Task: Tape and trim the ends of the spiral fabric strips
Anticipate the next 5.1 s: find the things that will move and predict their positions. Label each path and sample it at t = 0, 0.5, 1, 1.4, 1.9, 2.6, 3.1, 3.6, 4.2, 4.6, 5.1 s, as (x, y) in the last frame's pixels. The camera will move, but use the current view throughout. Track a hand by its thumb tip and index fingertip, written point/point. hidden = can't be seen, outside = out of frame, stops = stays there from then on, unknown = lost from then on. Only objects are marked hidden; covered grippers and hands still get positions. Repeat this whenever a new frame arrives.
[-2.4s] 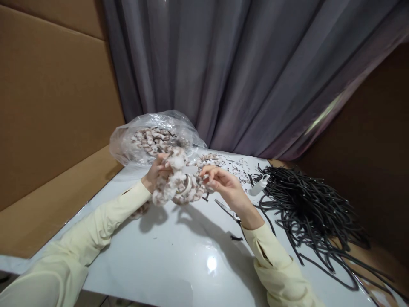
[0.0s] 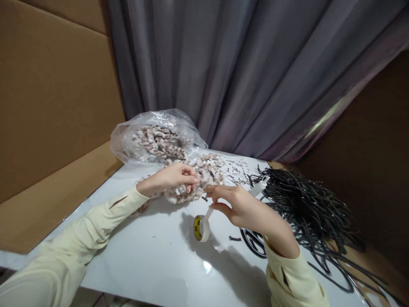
white tape roll with yellow core: (201, 229) (195, 220) (200, 210) (199, 216) (204, 219) (207, 215) (209, 215) (204, 205) (203, 202) (204, 202) (210, 208)
fluffy white and brown spiral fabric strip: (184, 190) (184, 197) (183, 201) (184, 202) (184, 205) (188, 206) (189, 207) (189, 200) (186, 198) (186, 197) (193, 200)
left hand: (202, 181)/(196, 187) (200, 191)/(198, 195) (200, 195)/(200, 199) (200, 198)/(200, 200) (204, 199)/(202, 200) (208, 193)/(202, 194) (209, 193)/(202, 192) (206, 186)/(198, 188) (204, 181)/(194, 184) (205, 181)/(198, 185) (207, 190)/(200, 191)
right hand: (214, 204)/(214, 209) (209, 207)/(209, 211) (211, 200)/(213, 201) (210, 197)/(216, 197) (207, 191)/(212, 190) (206, 187)/(209, 181) (205, 185)/(212, 180) (208, 182)/(212, 174) (208, 180)/(200, 178) (208, 182)/(199, 176) (212, 189)/(198, 182)

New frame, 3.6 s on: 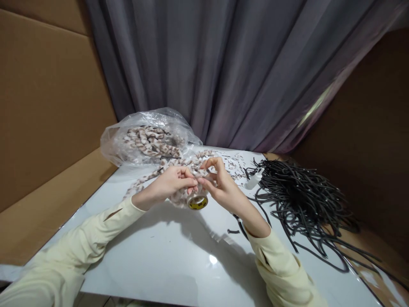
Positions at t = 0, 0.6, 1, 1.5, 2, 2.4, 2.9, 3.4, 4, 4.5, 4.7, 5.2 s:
white tape roll with yellow core: (198, 201) (197, 198) (197, 198) (203, 204) (202, 205) (203, 210) (203, 215) (202, 206) stops
fluffy white and brown spiral fabric strip: (183, 198) (179, 196) (179, 195) (187, 197) (186, 197) (189, 201) (195, 200) (191, 200) stops
left hand: (199, 183)/(192, 186) (196, 178)/(187, 181) (197, 178)/(191, 182) (200, 186)/(192, 188) (200, 185)/(194, 187) (203, 191)/(197, 192) (199, 196)/(198, 192) (205, 186)/(199, 190) (206, 189)/(204, 191) (205, 187)/(202, 190) (205, 185)/(202, 186) (205, 183)/(201, 186)
right hand: (200, 178)/(204, 170) (200, 176)/(192, 175) (200, 178)/(191, 174) (205, 185)/(191, 180) (202, 183)/(194, 178) (202, 191)/(199, 199) (210, 196)/(208, 201) (211, 191)/(207, 198) (211, 187)/(213, 196) (204, 189)/(202, 197) stops

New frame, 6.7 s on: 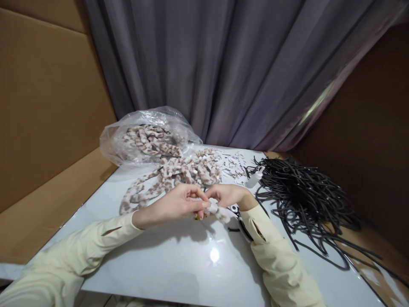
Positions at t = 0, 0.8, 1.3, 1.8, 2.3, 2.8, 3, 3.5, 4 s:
white tape roll with yellow core: (199, 215) (204, 188) (207, 182) (213, 183) (214, 180) (215, 179) stops
fluffy white and brown spiral fabric strip: (216, 212) (203, 213) (201, 212) (200, 217) (199, 214) (199, 211) (198, 211) (199, 207) (195, 211)
left hand: (213, 205)/(209, 207) (210, 198)/(207, 197) (208, 197)/(210, 197) (208, 201)/(210, 203) (206, 202)/(208, 205) (205, 199)/(208, 202) (203, 199)/(207, 201) (204, 199)/(205, 202) (203, 199)/(204, 200)
right hand: (210, 222)/(200, 215) (202, 187)/(197, 185) (204, 182)/(197, 179) (204, 177)/(203, 179) (204, 173)/(206, 177) (207, 172)/(208, 177) (206, 174)/(208, 177) (207, 172)/(209, 176) (206, 177)/(210, 177)

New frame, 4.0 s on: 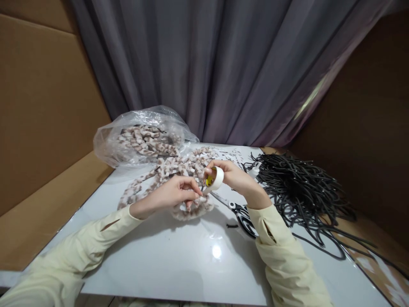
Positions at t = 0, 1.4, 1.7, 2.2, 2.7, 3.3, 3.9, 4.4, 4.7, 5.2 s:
white tape roll with yellow core: (215, 177) (202, 203) (201, 211) (205, 201) (204, 201) (193, 178) (192, 172) (195, 184) (193, 180) (197, 189)
fluffy white and brown spiral fabric strip: (194, 209) (192, 190) (193, 192) (190, 196) (188, 195) (191, 199) (191, 194) (193, 205) (192, 200) (185, 178)
left hand: (201, 196)/(201, 197) (200, 178)/(190, 175) (201, 186)/(194, 184) (203, 184)/(198, 183) (203, 199)/(209, 193) (193, 177)/(201, 174) (192, 170)/(200, 168) (189, 179)/(204, 170) (191, 177)/(202, 166) (184, 188)/(190, 180)
right hand: (203, 175)/(207, 174) (206, 182)/(200, 176) (200, 192)/(202, 190) (215, 188)/(208, 195) (215, 190)/(205, 198) (209, 194)/(199, 194) (208, 184)/(206, 192) (202, 191)/(198, 182) (200, 184)/(193, 187) (207, 172)/(200, 175)

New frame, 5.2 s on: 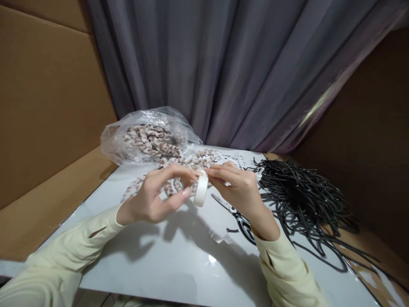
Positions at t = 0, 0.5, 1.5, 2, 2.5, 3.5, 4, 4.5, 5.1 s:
white tape roll with yellow core: (201, 191) (197, 181) (190, 186) (190, 185) (192, 186) (196, 210) (191, 204) (195, 206) (194, 202)
black and white scissors: (240, 217) (240, 217) (240, 217) (240, 217) (240, 217) (240, 217) (240, 217) (237, 216) (269, 228)
fluffy white and brown spiral fabric strip: (189, 179) (192, 166) (192, 173) (191, 173) (190, 175) (191, 194) (183, 199) stops
left hand: (187, 189)/(194, 182) (208, 185)/(212, 165) (206, 192)/(207, 160) (205, 191)/(205, 157) (207, 192)/(206, 196) (202, 187)/(192, 196) (200, 183)/(187, 190) (201, 183)/(188, 194) (200, 184)/(192, 193)
right hand: (211, 174)/(204, 177) (211, 175)/(203, 172) (209, 181)/(204, 186) (202, 182)/(204, 187) (208, 186)/(199, 189) (199, 192)/(198, 180) (248, 195)/(253, 201) (256, 229)/(247, 220) (279, 246)/(273, 222)

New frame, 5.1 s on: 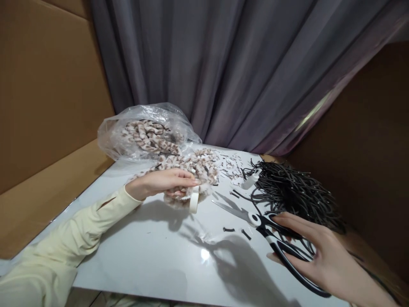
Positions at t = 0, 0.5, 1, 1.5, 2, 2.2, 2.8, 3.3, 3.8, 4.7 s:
white tape roll with yellow core: (194, 201) (194, 203) (193, 207) (189, 215) (184, 219) (166, 221) stops
black and white scissors: (268, 229) (249, 223) (250, 222) (242, 222) (233, 217) (241, 218) (244, 214) (223, 201) stops
fluffy white and brown spiral fabric strip: (183, 197) (181, 197) (181, 199) (184, 202) (182, 201) (181, 196) (187, 191) (189, 199) (185, 195) (185, 155)
left hand: (202, 184)/(193, 192) (202, 186)/(190, 191) (201, 188)/(190, 194) (204, 195)/(189, 196) (202, 190)/(189, 192) (200, 183)/(184, 185) (198, 185)/(184, 190) (201, 189)/(187, 198) (199, 185)/(196, 180) (184, 159)/(185, 156)
right hand: (275, 245)/(270, 222) (258, 234)/(253, 223) (258, 234)/(255, 226) (247, 235)/(248, 224) (239, 224)/(241, 223) (245, 225)/(246, 224) (252, 221)/(250, 218) (214, 200)/(212, 188) (200, 185)/(199, 191) (198, 152)/(199, 138)

